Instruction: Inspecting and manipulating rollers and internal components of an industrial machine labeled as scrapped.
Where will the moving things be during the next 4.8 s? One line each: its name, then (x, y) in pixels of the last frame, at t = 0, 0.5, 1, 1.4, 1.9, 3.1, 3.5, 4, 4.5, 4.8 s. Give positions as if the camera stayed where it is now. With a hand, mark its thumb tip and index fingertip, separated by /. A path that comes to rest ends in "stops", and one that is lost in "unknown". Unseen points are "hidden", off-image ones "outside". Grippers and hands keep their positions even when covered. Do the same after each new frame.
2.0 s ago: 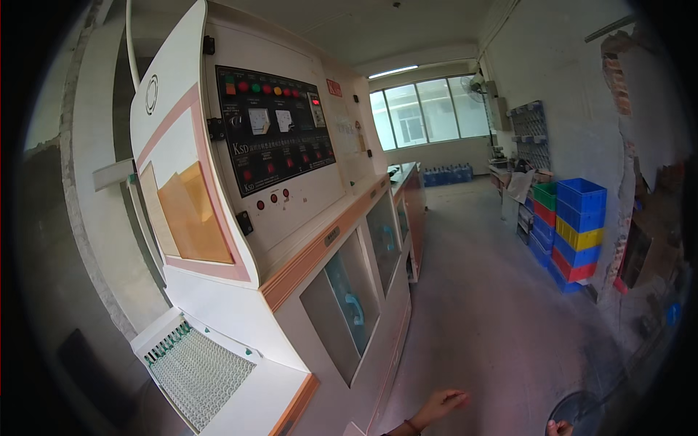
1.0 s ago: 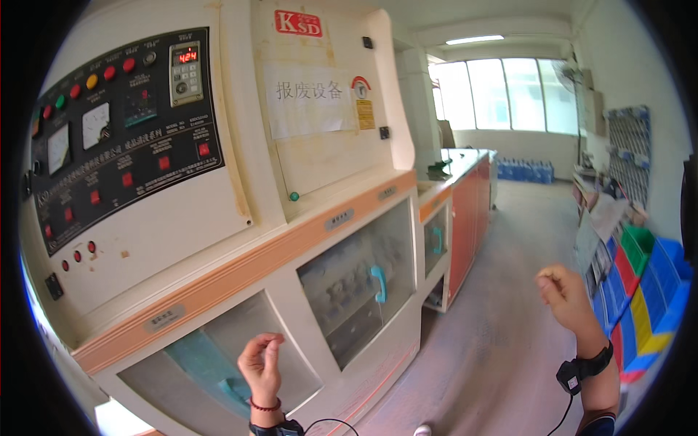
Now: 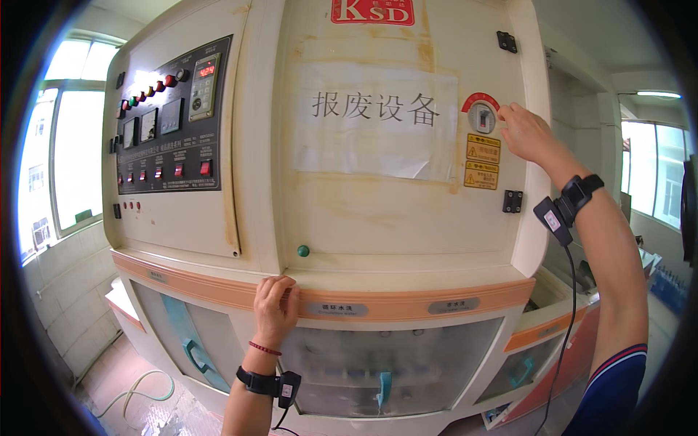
left hand: (294, 290)/(292, 284) (303, 288)/(297, 283) (303, 289)/(297, 283) (303, 289)/(297, 282) (307, 287)/(302, 282) (282, 288)/(281, 286) (280, 288)/(280, 286) (281, 285)/(280, 284) (274, 286)/(275, 281) (307, 299)/(303, 282)
right hand: (508, 132)/(504, 118) (500, 111)/(497, 106) (491, 106)/(493, 99) (463, 102)/(473, 101) (508, 120)/(516, 121) (488, 118)/(484, 107) (488, 110)/(497, 107) unknown

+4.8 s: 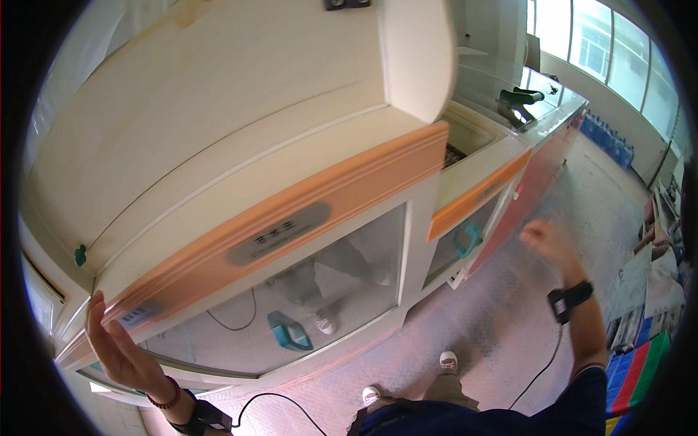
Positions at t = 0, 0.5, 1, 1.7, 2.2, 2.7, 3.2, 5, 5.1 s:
small glass panel with teal handle: (465, 240) (466, 244) (473, 249) (461, 337) (419, 343) (413, 336) (411, 332) hidden hidden
left hand: (109, 320)/(96, 300) (190, 204)/(196, 209) (188, 199)/(189, 209) outside outside outside outside (439, 196)/(426, 193) (440, 196)/(426, 193)
right hand: (523, 234)/(525, 233) (457, 242)/(456, 249) (467, 242)/(469, 250) (464, 346)/(459, 340) (418, 339)/(418, 337) (411, 332)/(411, 330) (418, 325)/(424, 326) (427, 156)/(425, 152) (428, 168)/(425, 162)

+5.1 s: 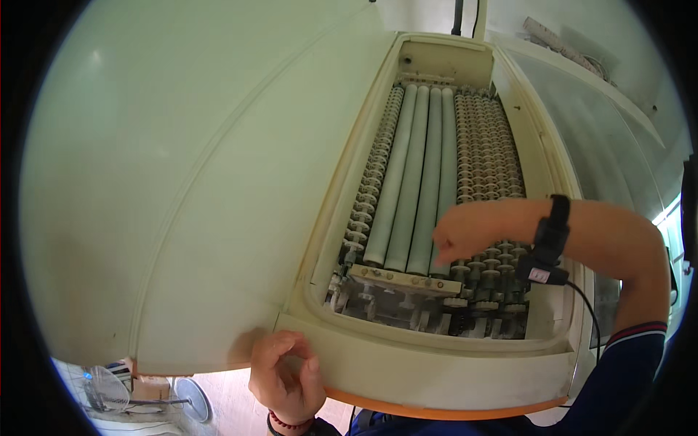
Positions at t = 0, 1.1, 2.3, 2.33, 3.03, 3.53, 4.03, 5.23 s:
left hand: (314, 353)/(290, 338) (333, 350)/(308, 336) (367, 339)/(344, 319) (369, 340)/(347, 321) (336, 351)/(316, 339) (330, 356)/(314, 346) (330, 351)/(315, 343) (339, 353)/(319, 344)
right hand: (440, 265)/(455, 250) (430, 283)/(429, 280) (389, 283)/(375, 273) (389, 284)/(374, 274) (429, 277)/(426, 272) (430, 284)/(437, 272) (427, 285)/(419, 281) (431, 287)/(451, 274)

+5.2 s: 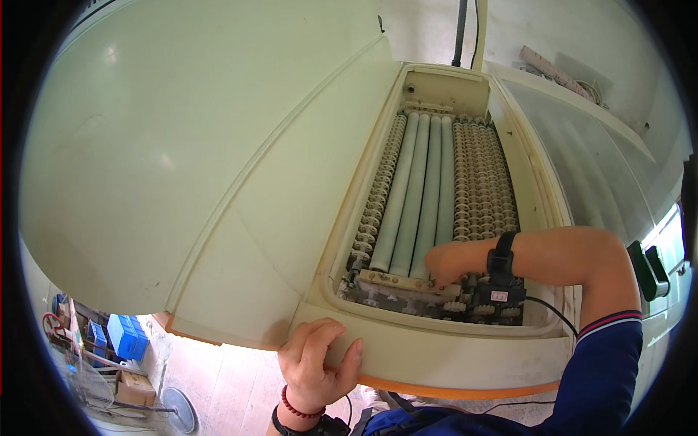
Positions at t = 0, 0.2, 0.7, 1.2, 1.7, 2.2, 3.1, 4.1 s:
left hand: (356, 340)/(339, 329) (356, 341)/(338, 330) (357, 341)/(339, 331) (350, 337)/(336, 329) (351, 337)/(335, 330) (353, 334)/(337, 327) (314, 328)/(302, 315) unknown
right hand: (433, 293)/(452, 281) (426, 292)/(450, 285) (433, 287)/(428, 284) (434, 282)/(426, 287) (426, 293)/(431, 279) (432, 283)/(427, 282) (461, 195)/(460, 196) (505, 207)/(505, 188)

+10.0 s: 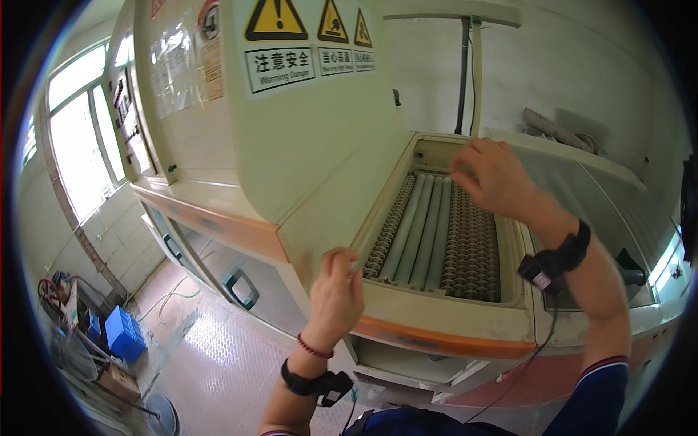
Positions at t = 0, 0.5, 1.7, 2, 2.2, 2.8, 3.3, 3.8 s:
left hand: (359, 272)/(357, 255) (356, 277)/(359, 268) (353, 281)/(352, 270) (357, 276)/(349, 263) (363, 268)/(355, 253) (336, 287)/(329, 273) (333, 279)/(324, 270) (339, 275)/(331, 267)
right hand: (464, 170)/(465, 156) (446, 249)/(450, 243) (506, 89)/(490, 97) (474, 117)/(466, 136) (443, 173)/(444, 187) (417, 297)/(424, 293) (421, 298)/(435, 294) (422, 297)/(443, 288)

